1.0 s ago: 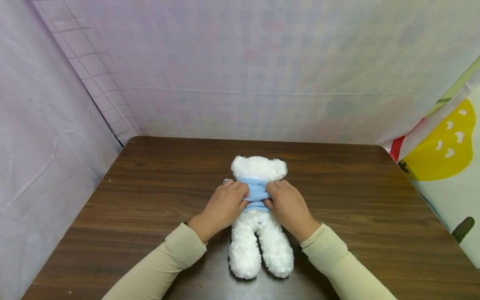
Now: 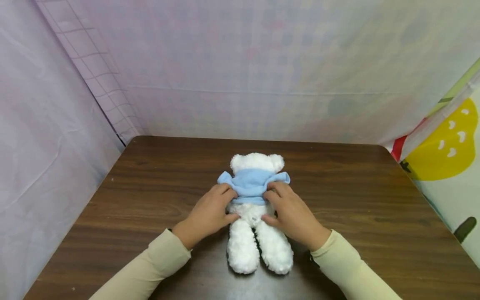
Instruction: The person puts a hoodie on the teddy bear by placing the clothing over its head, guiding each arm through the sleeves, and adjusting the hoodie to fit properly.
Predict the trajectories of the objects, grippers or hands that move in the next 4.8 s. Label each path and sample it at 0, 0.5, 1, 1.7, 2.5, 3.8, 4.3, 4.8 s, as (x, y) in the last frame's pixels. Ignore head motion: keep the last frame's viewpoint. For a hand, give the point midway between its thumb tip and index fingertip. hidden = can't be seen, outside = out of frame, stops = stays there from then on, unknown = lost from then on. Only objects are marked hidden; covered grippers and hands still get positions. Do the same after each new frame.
white teddy bear: (254, 209) (258, 208) (257, 211) (256, 211) (268, 212) (251, 205) stops
left hand: (245, 205) (243, 202) (244, 215) (257, 201) (252, 206) (242, 196) (247, 197) (249, 201)
right hand: (269, 206) (279, 205) (278, 214) (276, 194) (271, 191) (275, 196) (279, 193) (276, 197)

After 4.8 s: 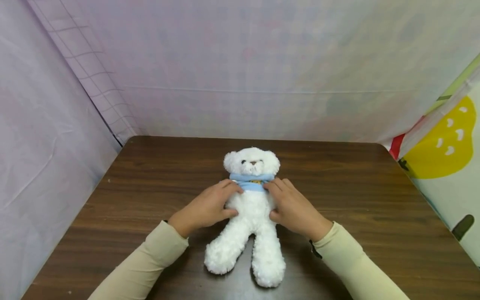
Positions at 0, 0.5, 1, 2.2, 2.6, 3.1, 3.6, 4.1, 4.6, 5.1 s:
light blue toy hoodie: (252, 182) (251, 192) (253, 196) (259, 196) (258, 196) (256, 195) (259, 194) stops
right hand: (274, 197) (274, 203) (277, 208) (291, 193) (284, 196) (284, 200) (291, 195) (284, 197) (292, 192) (301, 184)

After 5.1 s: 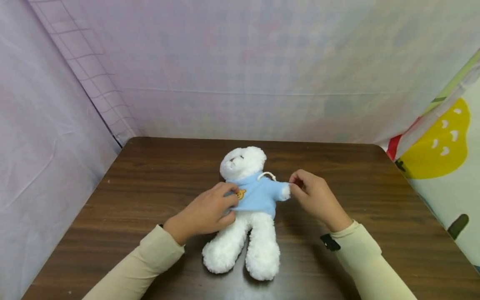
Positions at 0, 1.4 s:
left hand: (243, 206) (253, 197)
right hand: (296, 184) (271, 201)

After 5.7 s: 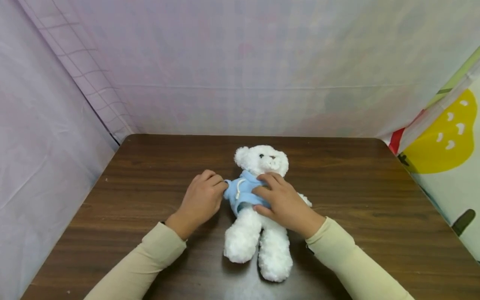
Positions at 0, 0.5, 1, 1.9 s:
left hand: (233, 185) (228, 186) (236, 191) (220, 183)

